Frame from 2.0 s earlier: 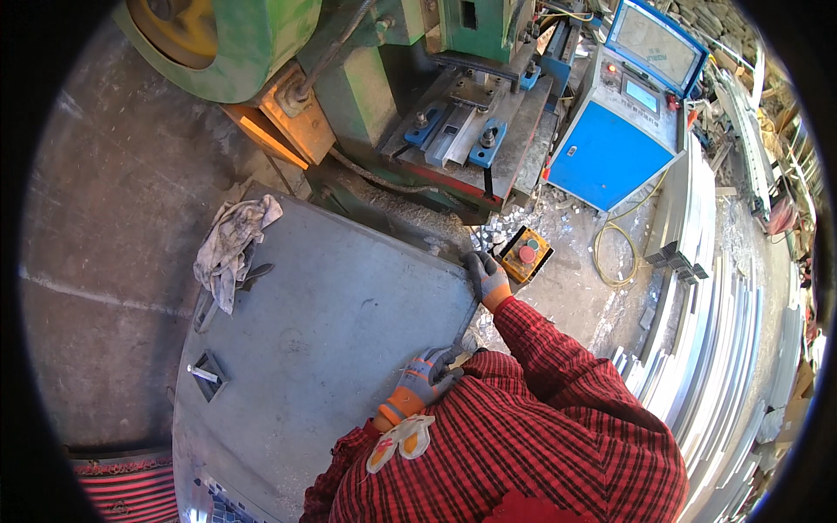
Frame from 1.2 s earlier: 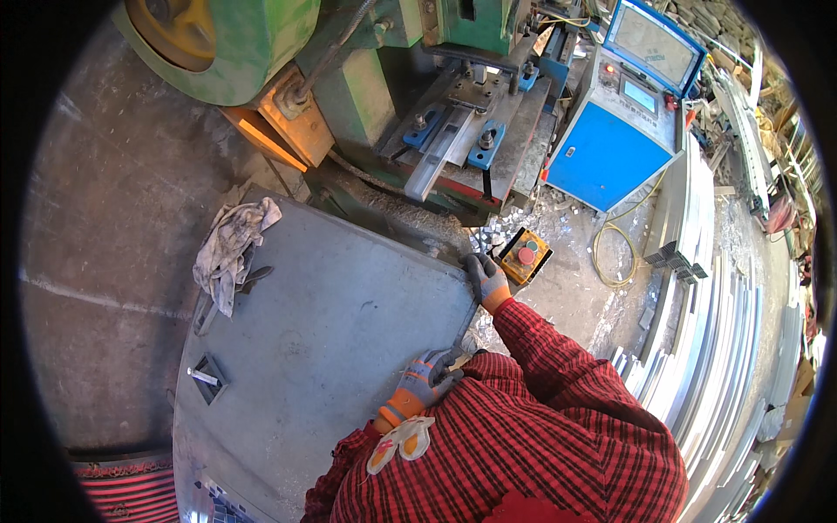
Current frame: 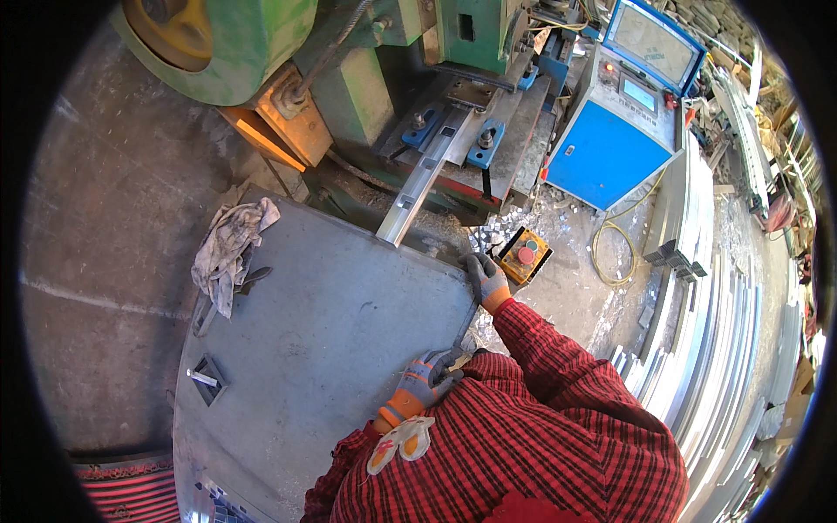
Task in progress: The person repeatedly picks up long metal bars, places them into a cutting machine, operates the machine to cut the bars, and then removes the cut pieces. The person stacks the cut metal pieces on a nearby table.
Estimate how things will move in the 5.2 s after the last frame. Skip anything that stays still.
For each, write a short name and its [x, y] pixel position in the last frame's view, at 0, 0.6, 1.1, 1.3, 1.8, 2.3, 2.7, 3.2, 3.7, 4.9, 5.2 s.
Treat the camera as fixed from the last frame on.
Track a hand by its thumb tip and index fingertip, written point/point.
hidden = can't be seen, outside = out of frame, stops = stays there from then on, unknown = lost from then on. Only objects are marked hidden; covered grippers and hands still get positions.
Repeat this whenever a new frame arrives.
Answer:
square metal tube with punched holes: [424, 177] [424, 177] [449, 113] [437, 117] [424, 154] [328, 271] [292, 341] [272, 462] outside outside outside
left hand: [445, 378]/[448, 352] [429, 307]/[419, 272] [428, 220]/[399, 191] [429, 221]/[400, 194] [391, 315]/[365, 292] [349, 421]/[331, 401] [352, 432]/[343, 413] [360, 470]/[328, 465] outside [361, 520]/outside [408, 514]/outside
right hand: [469, 258]/[462, 260] [449, 269]/[454, 252] [425, 181]/[422, 167] [409, 174]/[417, 170] [374, 273]/[377, 263] [325, 385]/[312, 373] [346, 390]/[328, 378] [355, 402]/[348, 404] [350, 422]/[344, 426] [373, 412]/[368, 414] [380, 417]/[376, 420]

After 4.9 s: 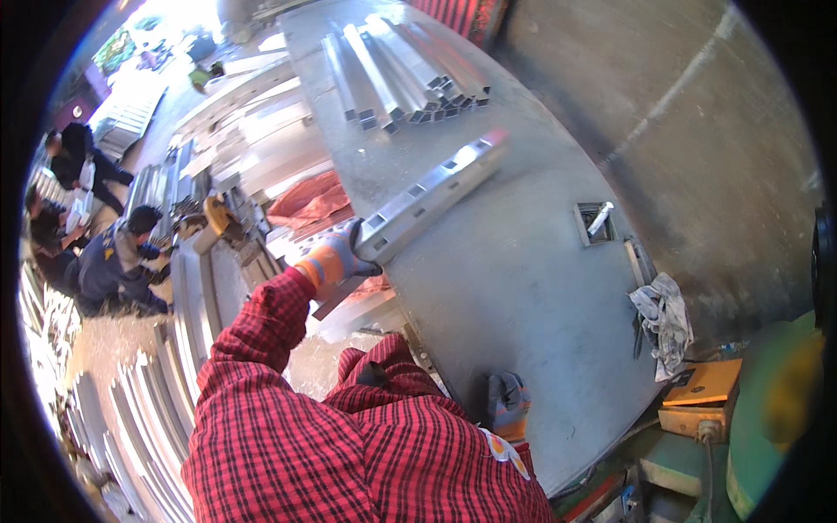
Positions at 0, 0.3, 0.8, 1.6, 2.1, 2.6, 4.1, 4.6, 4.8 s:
square metal tube with punched holes: [425, 205] [400, 253] [281, 286] [321, 218] [323, 212] [351, 257] [347, 227] hidden hidden
square metal tube with punched holes: [417, 192] [377, 257] [249, 284] [303, 203] [309, 198] [338, 240] [346, 219] hidden hidden
left hand: [377, 267]/[367, 218] [362, 332]/[336, 277] [275, 359]/[248, 328] [299, 252]/[293, 232] [298, 243]/[295, 221] [316, 281]/[320, 256] [318, 224]/[307, 217] [390, 136]/[376, 96] [387, 135]/[379, 101]
right hand: [493, 383]/[494, 377] [485, 385]/[484, 379] [448, 285]/[444, 272] [407, 261]/[411, 243] [406, 265]/[419, 253] [412, 270]/[424, 255] [401, 267]/[407, 249] [399, 264]/[405, 243] [404, 268]/[409, 248]

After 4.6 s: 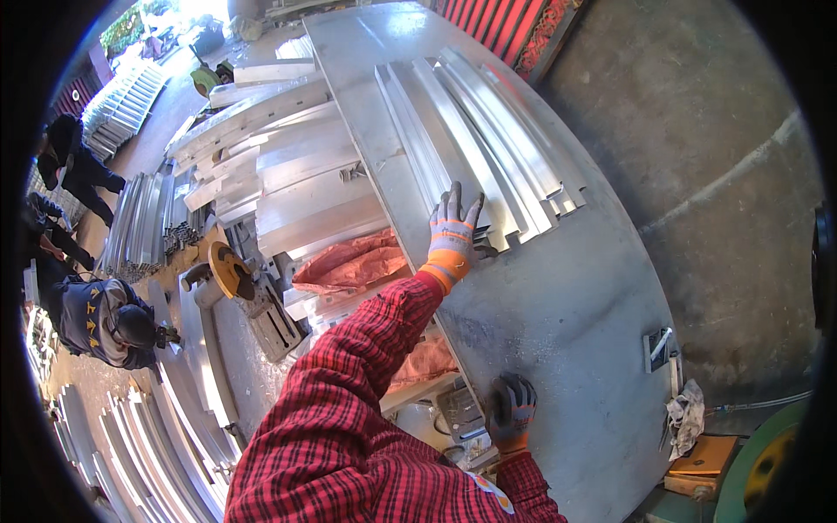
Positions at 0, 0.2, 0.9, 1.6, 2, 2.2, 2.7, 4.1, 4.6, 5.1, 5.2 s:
shiny square metal tube: [430, 144] [433, 144] [433, 197] [464, 206] [518, 253] [603, 244] [669, 370] [678, 462] [648, 474] [622, 491] [602, 471]
shiny square metal tube: [411, 137] [412, 137] [409, 199] [436, 206] [421, 182] [413, 175] [441, 165] hidden hidden hidden hidden
left hand: [483, 245]/[476, 191] [479, 243]/[473, 195] [451, 294]/[414, 264] [477, 304]/[452, 272] [496, 249]/[440, 225] [494, 245]/[442, 210] [503, 230]/[468, 193] [622, 493]/[645, 466] [598, 444]/[623, 428] [582, 454]/[607, 438] [582, 462]/[606, 444]
right hand: [490, 401]/[500, 382] [492, 402]/[500, 385] [498, 386]/[505, 371] [508, 304]/[497, 303] [581, 351]/[549, 364] [590, 399]/[569, 383] [591, 426]/[594, 404] [565, 475]/[574, 456] [658, 507]/[676, 499] [637, 522]/[634, 514] outside

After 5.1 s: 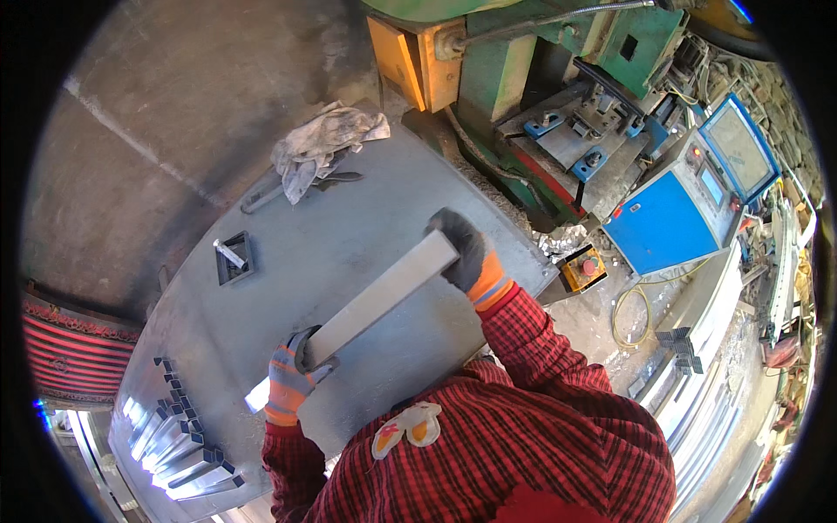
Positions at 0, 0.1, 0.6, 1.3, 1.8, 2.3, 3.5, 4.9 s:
shiny square metal tube: [366, 307] [378, 291] [407, 270] [494, 181] [527, 162] [526, 163] [537, 161] [562, 142]
left hand: [335, 363]/[314, 330] [349, 354]/[329, 318] [355, 348]/[326, 313] [417, 268]/[402, 239] [457, 217]/[443, 189] [463, 222]/[449, 193] [475, 219]/[464, 184] [514, 176]/[509, 152]
right hand: [451, 213]/[437, 225] [509, 196]/[490, 203] [535, 243]/[523, 244] [501, 260]/[499, 250] [488, 273]/[489, 256] [486, 278]/[486, 256] [482, 291]/[482, 256] [474, 283]/[472, 261]

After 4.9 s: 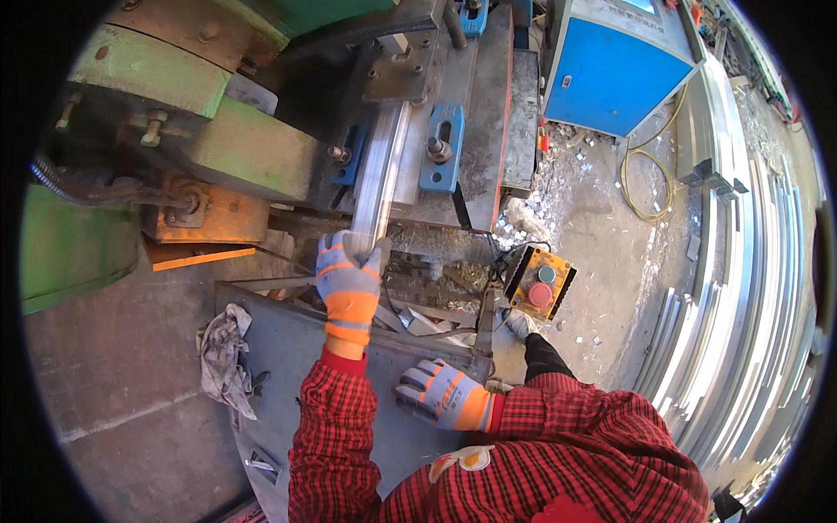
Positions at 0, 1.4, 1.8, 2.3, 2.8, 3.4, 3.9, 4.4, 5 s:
shiny square metal tube: [381, 163] [409, 149] [404, 138] [382, 123] [381, 125] [379, 128] [371, 166] stops
left hand: [374, 250]/[344, 232] [330, 242]/[325, 221] [339, 197]/[330, 175] [338, 237]/[318, 224] [350, 249]/[338, 238] [352, 252]/[312, 240] [368, 275]/[325, 250] [434, 441]/[411, 425] [443, 433]/[420, 421]
right hand: [415, 410]/[399, 389] [406, 414]/[390, 396] [410, 414]/[390, 393] [395, 414]/[384, 401] [395, 420]/[374, 413] [397, 418]/[382, 412] [406, 410]/[390, 390] [556, 244]/[559, 231] [543, 232]/[556, 212]

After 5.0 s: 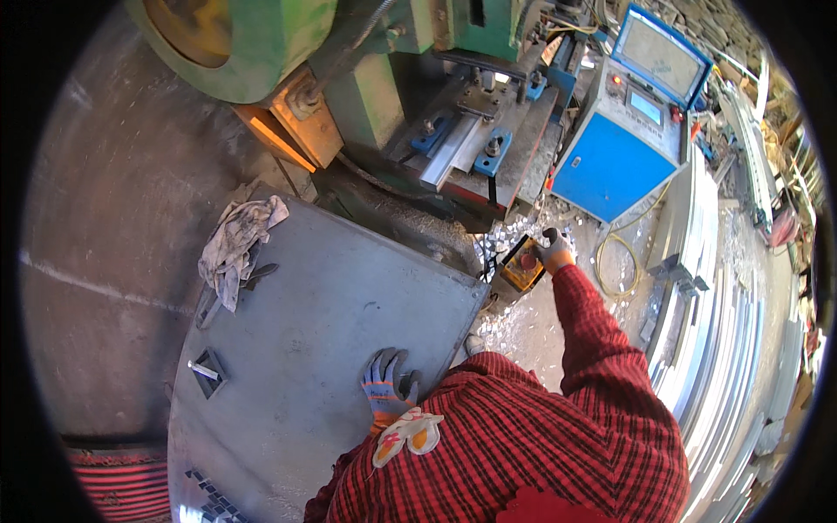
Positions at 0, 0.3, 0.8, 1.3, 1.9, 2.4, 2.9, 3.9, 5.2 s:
right hand: [533, 246]/[546, 235] [462, 266]/[464, 248] [496, 246]/[494, 236] [531, 251]/[538, 248] [487, 248]/[489, 237] [457, 267]/[459, 258] stops

